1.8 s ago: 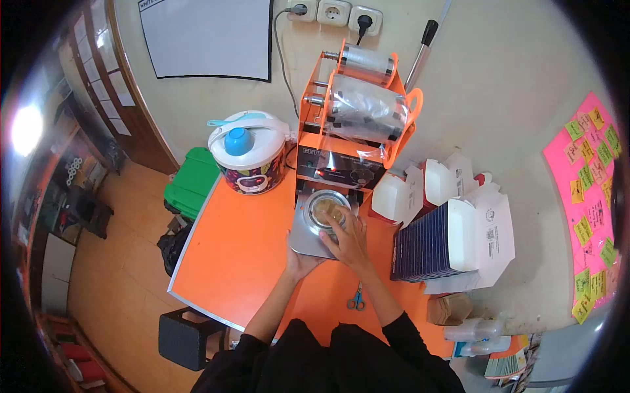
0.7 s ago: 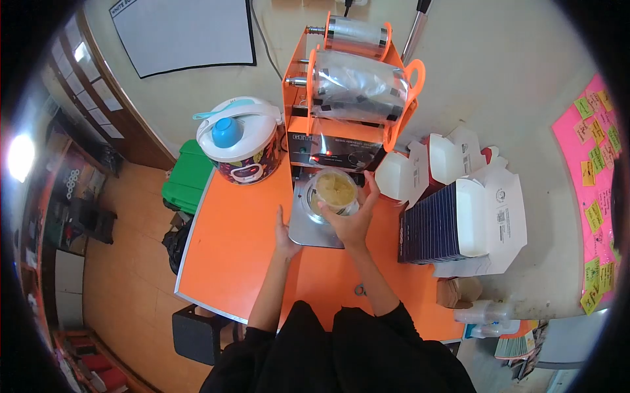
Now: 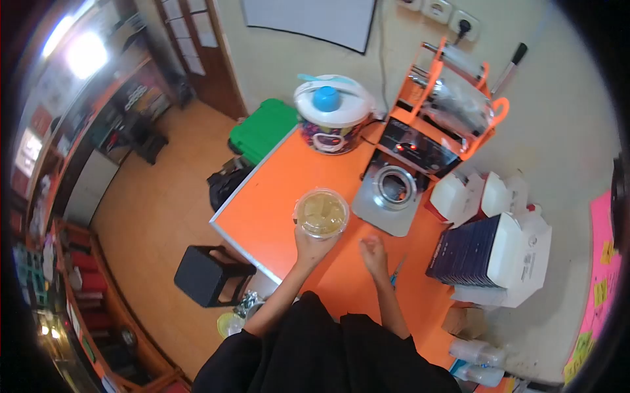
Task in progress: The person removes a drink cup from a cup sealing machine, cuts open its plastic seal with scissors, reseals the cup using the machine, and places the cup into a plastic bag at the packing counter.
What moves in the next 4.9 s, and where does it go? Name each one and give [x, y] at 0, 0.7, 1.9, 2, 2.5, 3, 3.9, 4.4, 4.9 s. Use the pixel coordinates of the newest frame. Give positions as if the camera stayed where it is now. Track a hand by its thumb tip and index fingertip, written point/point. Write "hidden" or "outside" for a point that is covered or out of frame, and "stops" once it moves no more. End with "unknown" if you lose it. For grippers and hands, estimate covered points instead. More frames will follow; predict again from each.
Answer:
clear plastic cup of yellow drink: [321, 215] [250, 377] outside outside [69, 335] [50, 267] [44, 226] stops
left hand: [342, 228]/[322, 210] [279, 376]/[223, 372] outside outside/[95, 387] [70, 339]/[64, 329] [48, 270]/[51, 264] [45, 227]/[47, 231] [47, 236]/[49, 234] [46, 231]/[46, 229]
right hand: [362, 238]/[366, 235] outside/[232, 376] outside outside/[102, 391] [75, 343]/[68, 329] [51, 275]/[49, 264] [43, 227]/[41, 225] [42, 226]/[40, 228] [39, 223]/[37, 227]

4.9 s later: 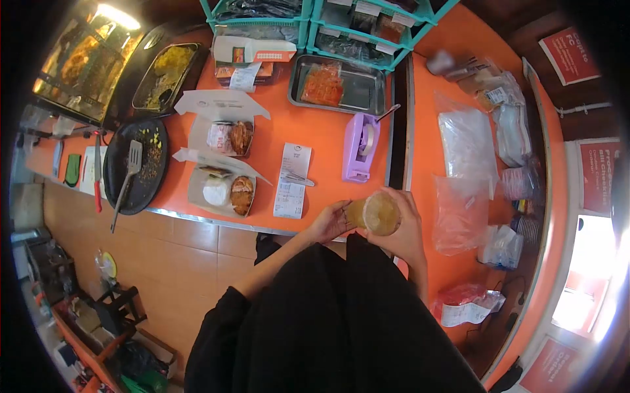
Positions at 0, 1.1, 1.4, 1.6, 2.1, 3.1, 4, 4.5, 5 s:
clear plastic cup of yellow drink: [374, 213] [399, 207] [398, 210] [399, 208] [381, 199] [446, 155] [484, 194] [477, 203] [470, 202]
left hand: [344, 197]/[359, 202] [380, 193]/[396, 193] [382, 189]/[397, 193] [384, 185]/[399, 189] [365, 171]/[390, 178] [413, 124]/[459, 132] [455, 154]/[483, 188] [463, 158]/[490, 214] [454, 148]/[486, 206]
right hand: [371, 230]/[384, 191] [390, 227]/[411, 186] [387, 230]/[408, 191] [386, 228]/[416, 186] [418, 202]/[424, 184] [504, 190]/[505, 145] [486, 260]/[541, 135] [478, 263]/[529, 156] [478, 268]/[511, 172]

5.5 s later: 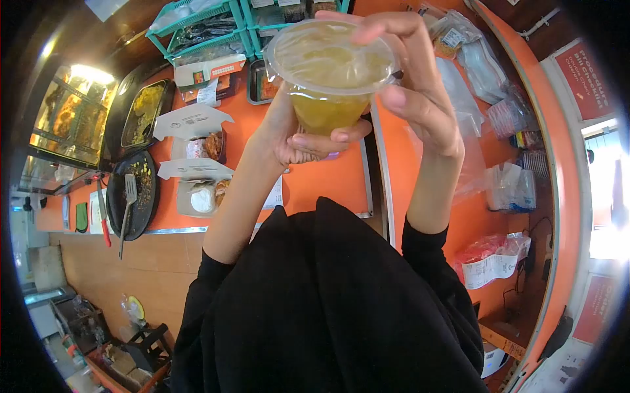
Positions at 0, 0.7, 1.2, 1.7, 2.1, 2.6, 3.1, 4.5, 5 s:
clear plastic cup of yellow drink: [330, 73] [334, 80] [330, 85] [328, 87] [316, 116] [331, 133] [326, 139] [321, 143] [322, 143]
left hand: [316, 52]/[380, 86] [311, 59]/[376, 87] [312, 64]/[373, 86] [326, 72]/[378, 111] [295, 80]/[357, 99] [307, 101]/[347, 110] [297, 107]/[338, 114] [289, 118]/[330, 117] [297, 121]/[330, 115]
right hand: [381, 69]/[348, 38] [394, 96]/[386, 79] [384, 100]/[383, 89] [380, 97]/[380, 90] [379, 74]/[364, 76] [353, 92]/[367, 98] [352, 92]/[358, 91] [356, 113]/[360, 117] [359, 119]/[371, 129]

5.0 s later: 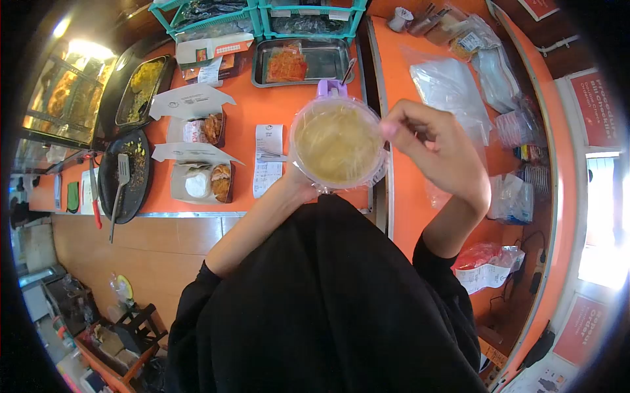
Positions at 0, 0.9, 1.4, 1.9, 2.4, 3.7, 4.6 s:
clear plastic cup of yellow drink: [338, 143] [348, 146] [350, 150] [361, 169] [362, 169] [503, 134] [503, 160]
left hand: [311, 115]/[347, 112] [315, 123]/[352, 128] [316, 121]/[353, 123] [344, 133]/[365, 133] [352, 135]/[369, 136] [427, 110]/[468, 120] [465, 105]/[495, 122]
right hand: [384, 126]/[394, 136] [389, 141]/[401, 151] [387, 124]/[396, 127] [353, 138]/[362, 128] [363, 130]/[363, 125] [550, 196]/[574, 126] [586, 186]/[603, 149]

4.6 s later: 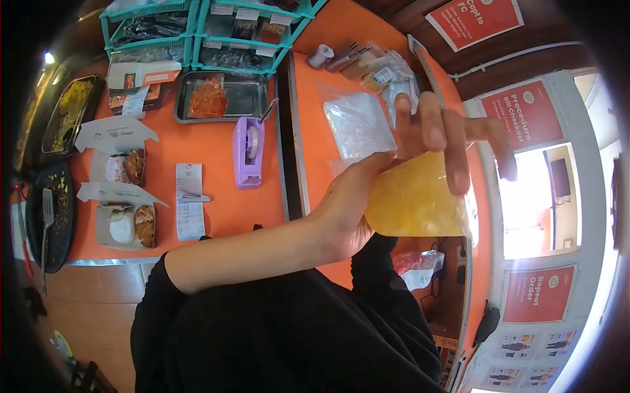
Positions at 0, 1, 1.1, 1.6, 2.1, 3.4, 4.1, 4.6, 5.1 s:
clear plastic cup of yellow drink: [421, 196] [439, 162] [444, 162] [457, 169] [432, 148] hidden hidden hidden hidden
left hand: [390, 155]/[412, 165] [395, 124]/[428, 131] [401, 127]/[431, 131] [407, 135]/[439, 132] [451, 157]/[425, 118] unknown
right hand: [488, 206]/[502, 182] [488, 204]/[465, 112] [491, 225]/[479, 128] [498, 219]/[504, 133] [501, 222]/[518, 123] unknown

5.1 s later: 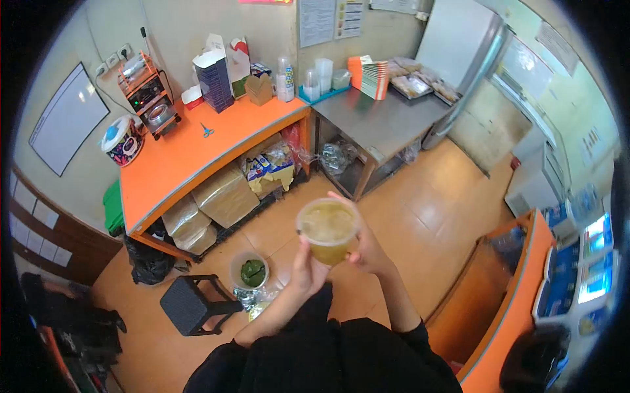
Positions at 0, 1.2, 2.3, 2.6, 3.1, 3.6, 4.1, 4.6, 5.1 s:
clear plastic cup of yellow drink: [328, 229] [279, 73] [309, 65] [316, 71] [266, 91] [215, 135] [219, 117] [231, 105] [253, 88]
blue-handled scissors: [206, 130] [206, 130] [206, 130] [206, 130] [206, 130] [207, 126] [227, 128] [250, 104] [281, 59]
empty clear plastic cup: hidden [310, 61] [344, 106] [342, 109] hidden hidden hidden hidden hidden
left hand: [300, 236]/[325, 219] [269, 72]/[275, 76] [301, 62]/[309, 66] [307, 68]/[316, 73] [260, 90]/[260, 98] [214, 135]/[208, 145] [215, 118]/[211, 125] [223, 105]/[220, 110] [243, 86]/[242, 91]
right hand: [344, 259]/[337, 196] [308, 62]/[308, 56] [341, 112]/[347, 102] [355, 112]/[358, 101] [268, 94]/[264, 95] [206, 137]/[210, 135] [236, 127]/[234, 121] [256, 103]/[258, 100] [288, 55]/[298, 60]

